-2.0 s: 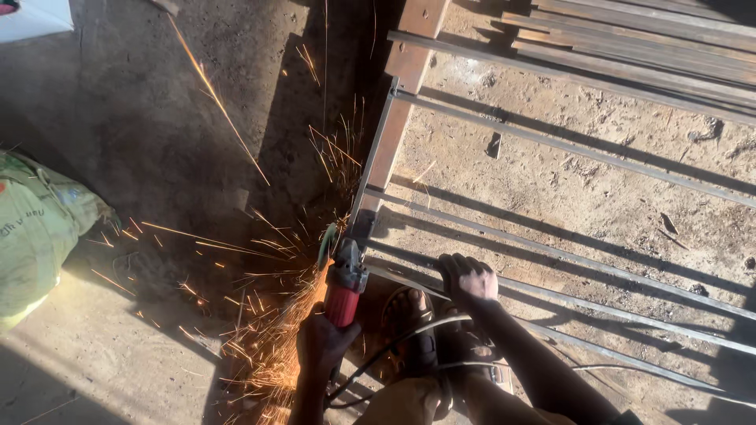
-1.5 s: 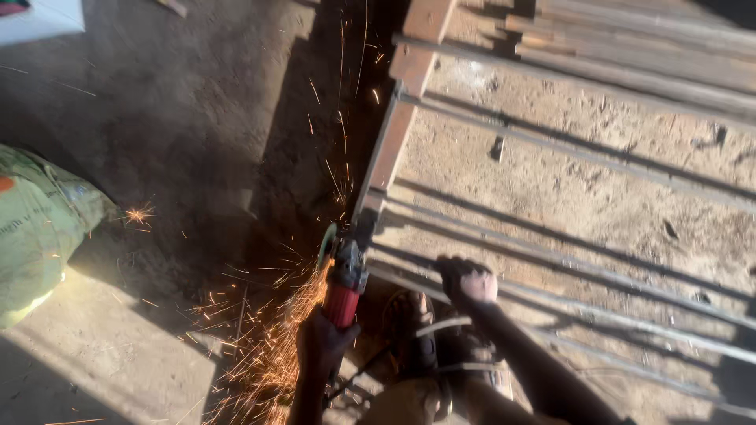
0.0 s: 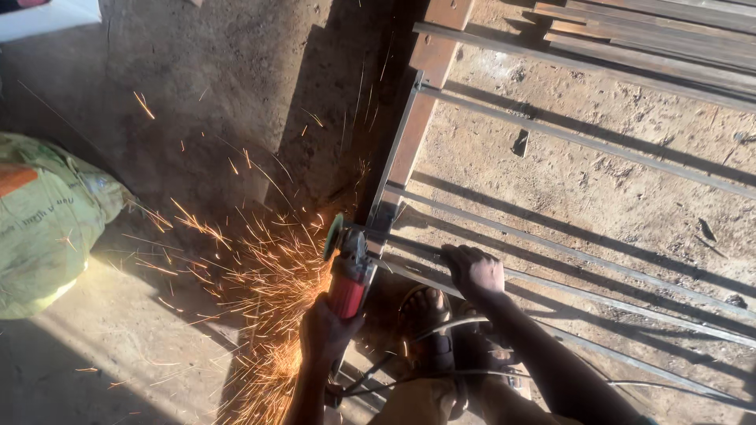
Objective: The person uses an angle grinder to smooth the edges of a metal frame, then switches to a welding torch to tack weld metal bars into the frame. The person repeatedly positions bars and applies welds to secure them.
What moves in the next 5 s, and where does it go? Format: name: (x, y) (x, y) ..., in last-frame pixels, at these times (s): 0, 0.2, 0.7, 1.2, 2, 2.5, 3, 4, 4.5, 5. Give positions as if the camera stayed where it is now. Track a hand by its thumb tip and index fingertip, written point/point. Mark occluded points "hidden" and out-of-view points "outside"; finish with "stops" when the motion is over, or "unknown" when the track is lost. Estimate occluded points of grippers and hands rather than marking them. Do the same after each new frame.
red angle grinder: (348, 283) (350, 278) (350, 278) (350, 281) (348, 284) (348, 283) (341, 281) (314, 291) (317, 295) (330, 285)
thin square metal bar: (558, 289) (561, 289) (564, 288) (563, 287) (560, 286) (560, 286) (560, 286) (568, 276) stops
thin square metal bar: (593, 66) (593, 66) (593, 66) (593, 66) (593, 66) (593, 66) (593, 66) (593, 66) (573, 88) (495, 190)
left hand: (359, 317)/(334, 304) (361, 311)/(336, 297) (362, 310)/(336, 296) (363, 315)/(336, 303) (363, 323)/(338, 312) (357, 319)/(332, 301) (346, 321)/(325, 301) (333, 324)/(313, 311) (338, 324)/(318, 315) (352, 315)/(330, 306)
right hand: (443, 257)/(442, 248) (447, 258)/(443, 246) (445, 258)/(442, 246) (444, 256)/(444, 248) (443, 255)/(440, 247) (444, 256)/(442, 248) (443, 257)/(442, 251) (562, 171)/(569, 169) (600, 86)/(625, 69) (549, 189)/(545, 186)

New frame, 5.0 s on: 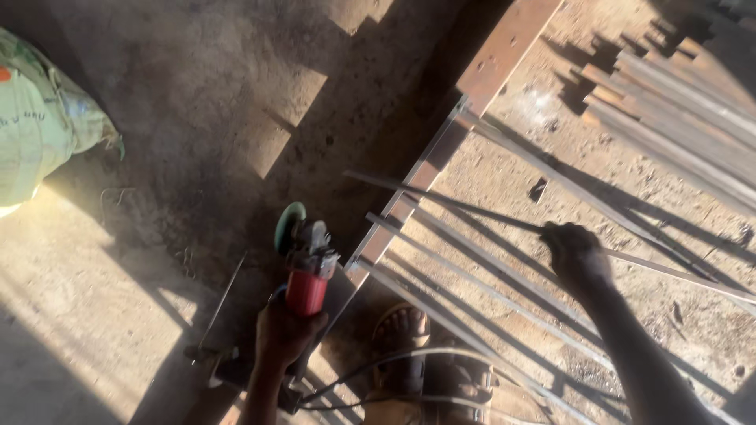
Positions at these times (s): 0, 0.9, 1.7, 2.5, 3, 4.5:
red angle grinder: (307, 280) (337, 269) (345, 244) (347, 238) (351, 223) (348, 228)
thin square metal bar: (552, 233) (543, 267) (554, 264) (559, 264) (577, 280) (582, 284)
left hand: (324, 316)/(301, 301) (345, 304)/(323, 289) (348, 278)/(332, 270) (351, 274)/(330, 259) (355, 259)/(334, 241) (352, 268)/(331, 252)
right hand: (544, 238)/(540, 234) (518, 264)/(518, 258) (515, 261)/(517, 255) (515, 261)/(515, 255) (510, 256)/(509, 251) (509, 256)/(507, 250)

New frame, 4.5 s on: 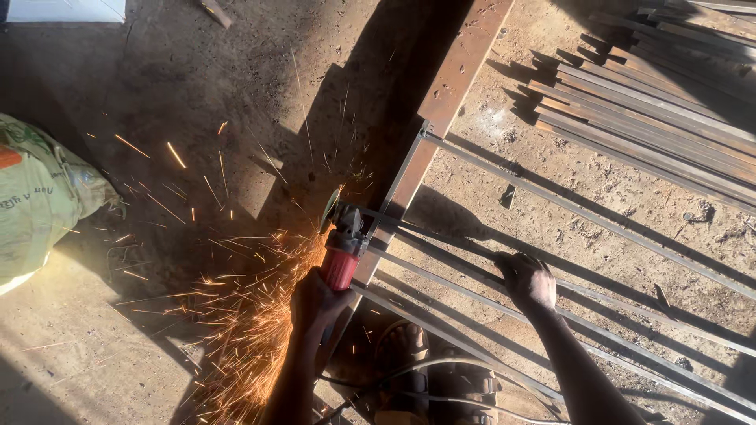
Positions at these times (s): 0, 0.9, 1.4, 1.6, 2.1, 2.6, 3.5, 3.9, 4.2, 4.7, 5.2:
red angle grinder: (341, 256) (342, 252) (341, 254) (340, 255) (332, 271) (341, 264) (341, 264) (342, 263) (348, 251) stops
left hand: (349, 294)/(328, 281) (351, 288)/(327, 274) (350, 291)/(329, 278) (348, 293)/(327, 279) (345, 307)/(324, 309) (347, 297)/(327, 290) (348, 301)/(327, 287) (350, 298)/(328, 285) (356, 286)/(334, 274) stops
right hand: (498, 262)/(496, 257) (498, 262)/(495, 257) (498, 261)/(497, 257) (497, 261)/(496, 257) (480, 253)/(478, 248) stops

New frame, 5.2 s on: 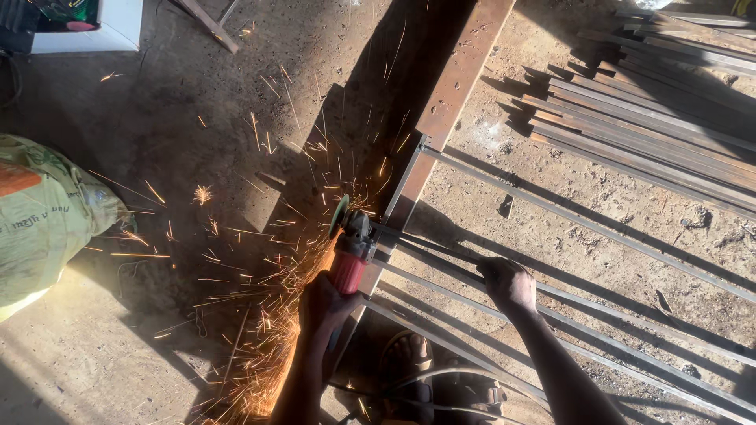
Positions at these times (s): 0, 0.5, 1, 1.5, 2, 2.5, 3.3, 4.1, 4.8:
red angle grinder: (350, 261) (348, 263) (347, 265) (347, 264) (346, 264) (345, 266) (333, 273) (324, 263) (438, 259)
left hand: (360, 297)/(336, 283) (360, 298)/(334, 285) (358, 301)/(334, 288) (358, 299)/(334, 288) (357, 298)/(332, 287) (353, 303)/(333, 291) (338, 311)/(317, 294) (327, 313)/(345, 297) (435, 301)/(411, 278)
right hand: (481, 266)/(482, 262) (481, 266)/(481, 261) (481, 265)/(481, 261) (480, 265)/(480, 262) (478, 264)/(479, 262) (478, 265)/(479, 261) (476, 265)/(477, 262) (366, 371)/(356, 343) (445, 303)/(441, 291)

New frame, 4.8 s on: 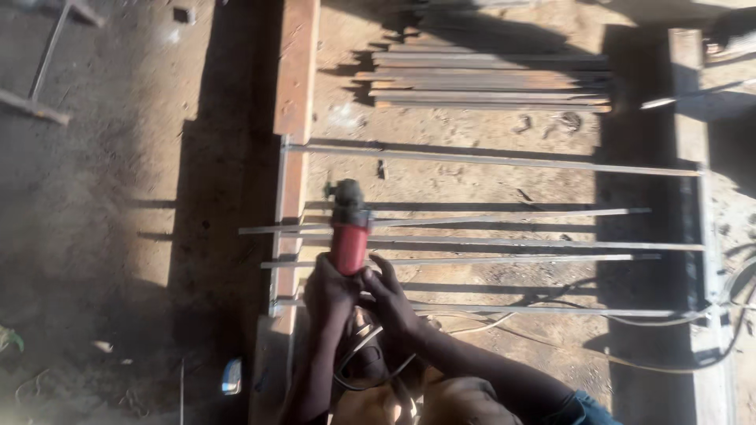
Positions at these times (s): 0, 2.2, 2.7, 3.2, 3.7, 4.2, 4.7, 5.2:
red angle grinder: (348, 240) outside hidden hidden hidden hidden hidden hidden
thin square metal bar: (446, 221) (446, 221) (446, 221) (446, 221) (467, 223) (481, 209) (485, 203) (477, 204)
left hand: (361, 277)/(334, 267) (275, 227)/(271, 247) (223, 303)/(220, 303) (320, 292)/(313, 279) (336, 227)/(333, 226) (370, 202)/(368, 207) (370, 195)/(370, 193) (371, 211)/(366, 187)
right hand: (366, 273)/(363, 266) outside outside (560, 304)/(558, 295) (493, 226)/(488, 217) (536, 211)/(532, 204) (527, 206)/(525, 198) (528, 203)/(522, 193)

